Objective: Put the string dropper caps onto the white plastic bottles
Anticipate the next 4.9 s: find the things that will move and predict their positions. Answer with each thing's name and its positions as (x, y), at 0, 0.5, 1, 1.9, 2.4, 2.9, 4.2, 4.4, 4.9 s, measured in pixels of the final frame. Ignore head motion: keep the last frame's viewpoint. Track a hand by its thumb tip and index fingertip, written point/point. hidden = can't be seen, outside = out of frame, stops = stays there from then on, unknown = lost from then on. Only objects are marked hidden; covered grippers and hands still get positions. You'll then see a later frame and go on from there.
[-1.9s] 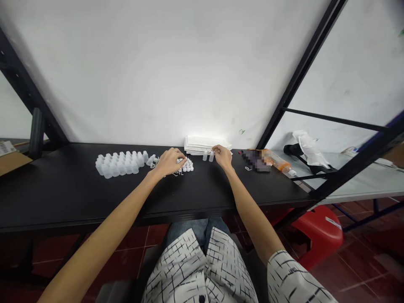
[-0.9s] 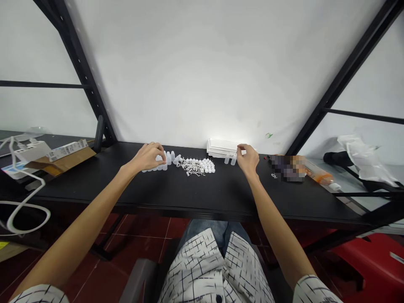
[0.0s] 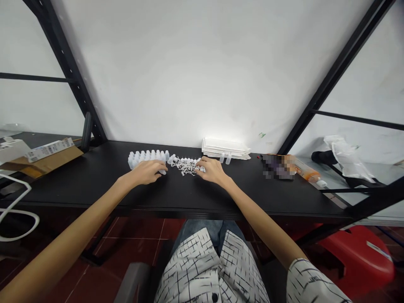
translucent white plastic bottle: (162, 172) (169, 164) (194, 146) (204, 163) (203, 164) (201, 159) stops
small white string dropper tip: hidden (196, 172) (203, 166) (214, 159) (212, 157) (212, 155) (207, 158) stops
left hand: (159, 173)/(167, 171) (174, 163)/(177, 161) (199, 143)/(201, 140) (209, 165)/(208, 163) (207, 165)/(206, 167) (210, 159)/(209, 157) (208, 160)/(207, 160) (208, 160)/(208, 157) (205, 162)/(209, 153)
right hand: (197, 169)/(197, 167) (195, 176)/(197, 174) (204, 166)/(202, 168) (217, 150)/(218, 154) (217, 151)/(217, 154) (219, 151)/(218, 153) (206, 158)/(207, 159) (209, 155)/(210, 158) (209, 156)/(210, 158)

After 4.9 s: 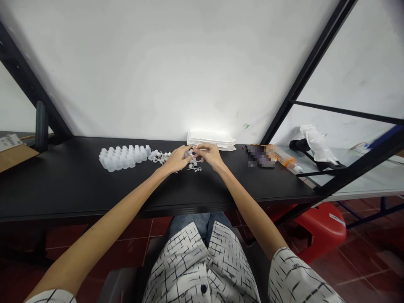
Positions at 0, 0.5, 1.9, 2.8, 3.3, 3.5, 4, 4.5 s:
left hand: (190, 155)/(194, 146) (194, 152)/(196, 143) (194, 153)/(194, 149) (190, 157)/(194, 155) (193, 152)/(194, 152) (193, 153)/(193, 152) (194, 154)/(197, 151) (194, 153)/(196, 151)

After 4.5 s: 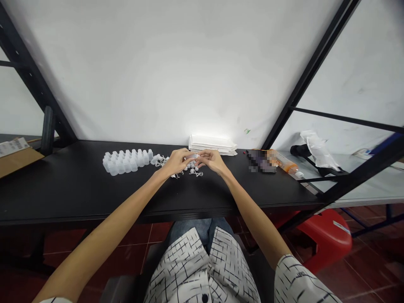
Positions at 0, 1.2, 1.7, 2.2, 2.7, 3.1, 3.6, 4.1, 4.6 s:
white dropper bottle cap: hidden hidden (200, 165) (199, 162) (198, 155) stops
left hand: (196, 157)/(198, 155) (189, 151)/(193, 144) (190, 155)/(193, 148) (192, 158)/(192, 151) (197, 161)/(193, 157) stops
right hand: (196, 158)/(197, 157) (201, 156)/(201, 157) (201, 166)/(199, 166) (202, 158)/(201, 161) (201, 152)/(202, 155) (200, 154)/(200, 155) (197, 156)/(197, 155) (197, 152)/(203, 163) (197, 156)/(198, 156)

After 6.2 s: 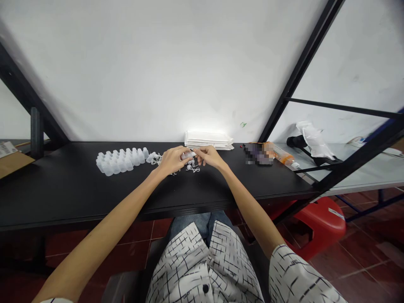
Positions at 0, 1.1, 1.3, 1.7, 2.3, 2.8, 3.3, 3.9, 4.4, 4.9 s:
left hand: (192, 157)/(190, 153) (192, 156)/(190, 153) (191, 155)/(190, 152) (192, 155)/(190, 143) (193, 155)/(191, 153) (193, 154)/(192, 154) (193, 155)/(192, 154) (192, 154)/(192, 152) stops
right hand: (192, 150)/(197, 158) (191, 151)/(196, 158) (190, 153)/(194, 155) (190, 151)/(194, 155) (190, 151)/(194, 157) (190, 151)/(194, 156) (190, 153)/(193, 157) (194, 147)/(194, 151) (197, 149)/(196, 148) (195, 153)/(196, 151)

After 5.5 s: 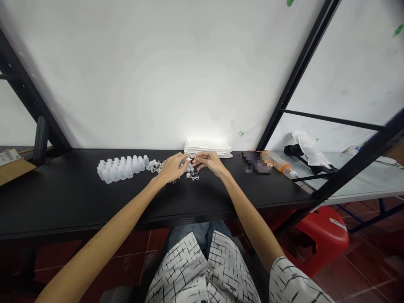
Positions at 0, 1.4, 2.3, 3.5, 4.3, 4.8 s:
translucent white plastic bottle: (185, 162) (185, 163) (193, 157) (216, 159) stops
white dropper bottle cap: (191, 159) (191, 160) (200, 153) (217, 154) stops
right hand: (195, 158)/(194, 159) (193, 161)/(194, 161) (201, 149)/(202, 152) (220, 152)/(217, 153) (217, 152)/(216, 153) (215, 153)/(214, 154)

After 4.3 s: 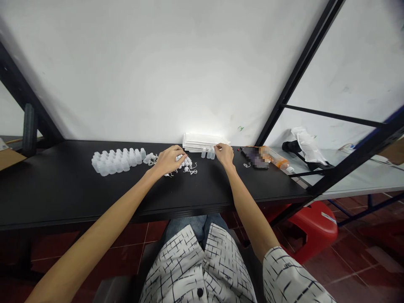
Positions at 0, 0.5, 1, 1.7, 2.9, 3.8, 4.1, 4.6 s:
translucent white plastic bottle: (148, 158) (148, 158) (150, 157) (152, 156) (172, 152) (184, 159) stops
left hand: (186, 155)/(186, 158) (185, 155)/(186, 158) (155, 147)/(156, 151) (153, 156)/(160, 152) (177, 152)/(183, 150) (191, 161)/(191, 153) (191, 162)/(192, 151) (191, 163)/(189, 158)
right hand: (216, 147)/(214, 148) (214, 147)/(213, 149) (216, 147)/(215, 148) (216, 145)/(215, 149) (196, 166)/(196, 166) (195, 156)/(196, 157) (195, 155)/(196, 156) (192, 158)/(191, 158)

